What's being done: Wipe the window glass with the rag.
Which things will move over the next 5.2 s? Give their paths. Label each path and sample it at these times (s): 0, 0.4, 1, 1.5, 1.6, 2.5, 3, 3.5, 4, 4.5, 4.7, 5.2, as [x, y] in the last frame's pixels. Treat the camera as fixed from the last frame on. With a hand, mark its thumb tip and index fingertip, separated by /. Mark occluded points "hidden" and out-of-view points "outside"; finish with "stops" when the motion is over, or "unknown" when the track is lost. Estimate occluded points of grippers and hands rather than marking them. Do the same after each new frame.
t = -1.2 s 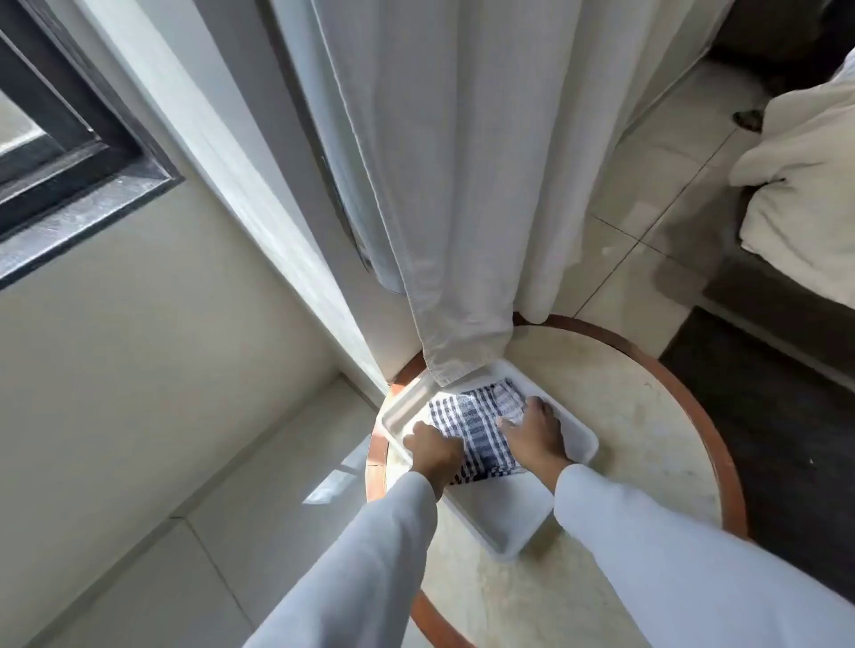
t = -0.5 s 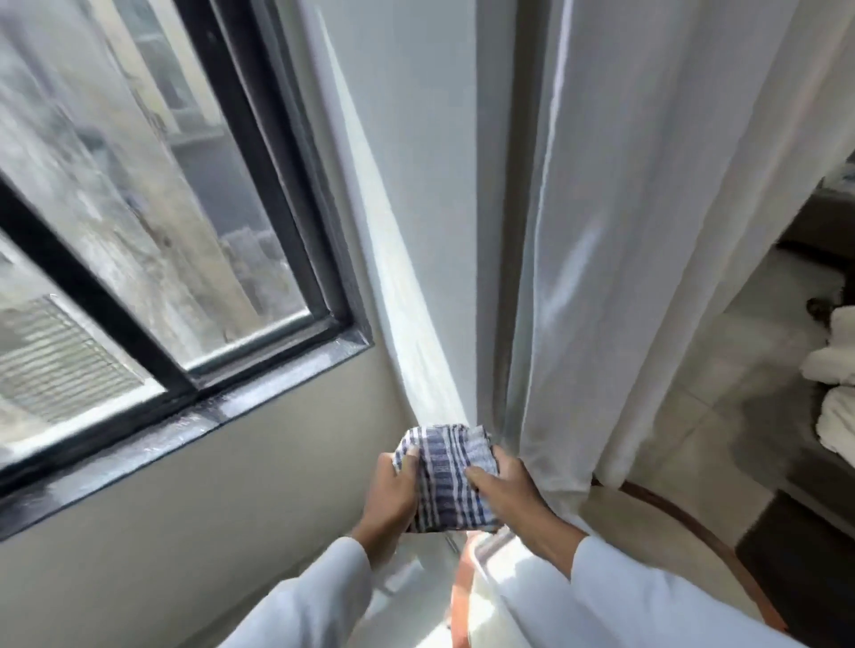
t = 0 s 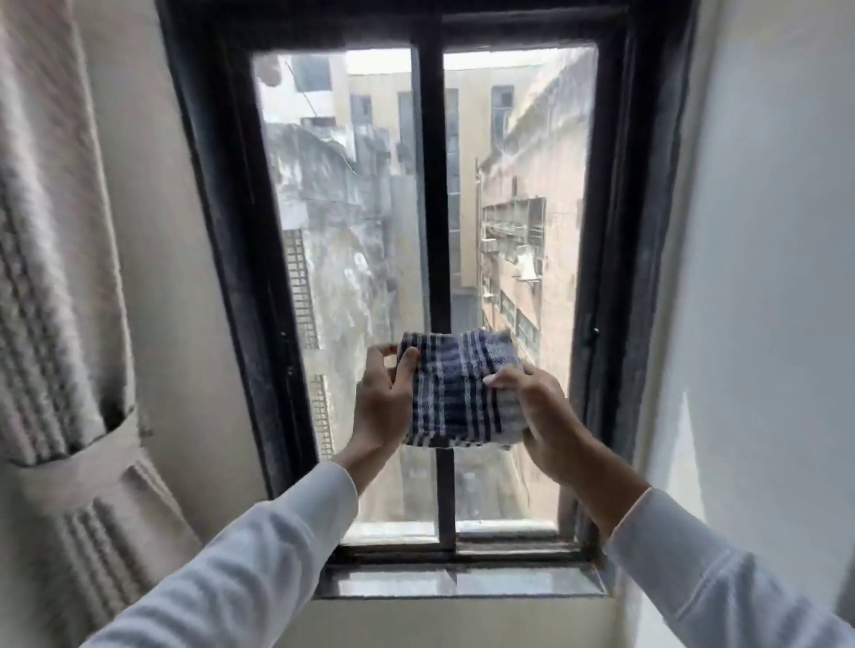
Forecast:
blue and white checkered rag: [458, 389] [363, 328] [361, 297] [360, 303] [334, 313] [326, 291] [368, 300] [543, 255] [539, 293] [515, 304] [509, 237] [490, 272]
left hand: [410, 348]/[406, 352] [326, 283]/[326, 285] [291, 217]/[261, 183] [289, 212]/[261, 179] [289, 215]/[261, 181] [288, 217]/[263, 183] [288, 217]/[262, 181] [454, 219]/[445, 177] [461, 221]/[440, 180] [464, 219]/[442, 179] [457, 220]/[441, 181] [468, 212]/[445, 178]
right hand: [487, 381]/[482, 384] [371, 313]/[353, 315] [331, 330]/[336, 293] [340, 330]/[335, 292] [330, 341]/[310, 311] [319, 316]/[301, 284] [356, 321]/[353, 289] [514, 273]/[533, 265] [505, 304]/[527, 280] [485, 314]/[505, 288] [484, 264]/[484, 235] [503, 240]/[480, 245]

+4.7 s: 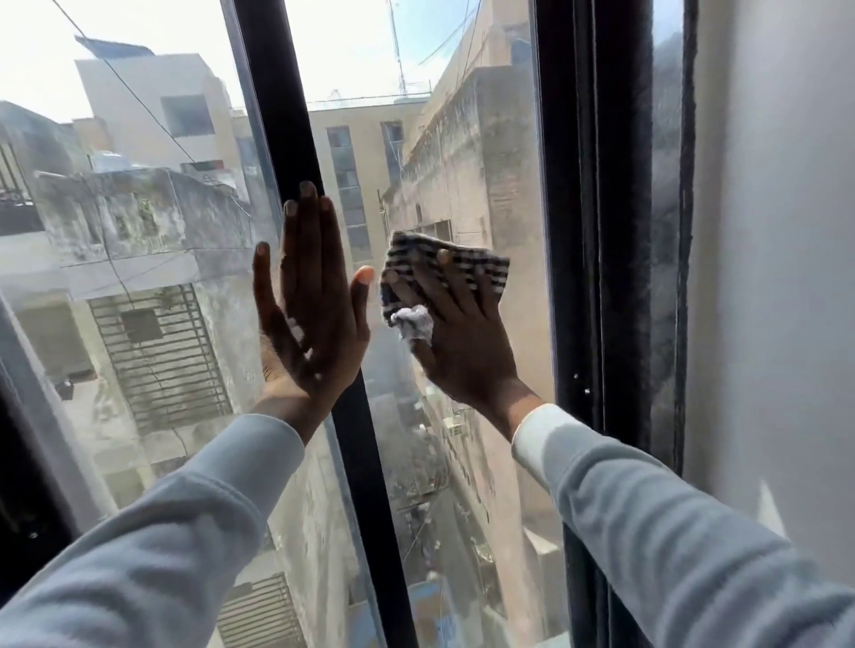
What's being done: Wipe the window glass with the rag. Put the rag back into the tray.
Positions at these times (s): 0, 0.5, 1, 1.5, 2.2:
blue and white checkered rag: [444, 281] [430, 354] [607, 547] outside outside
left hand: [354, 266]/[312, 202] [371, 254]/[317, 196] [450, 430]/[501, 459] outside outside
right hand: [412, 327]/[405, 282] [443, 295]/[402, 308] [718, 453]/[618, 472] outside outside

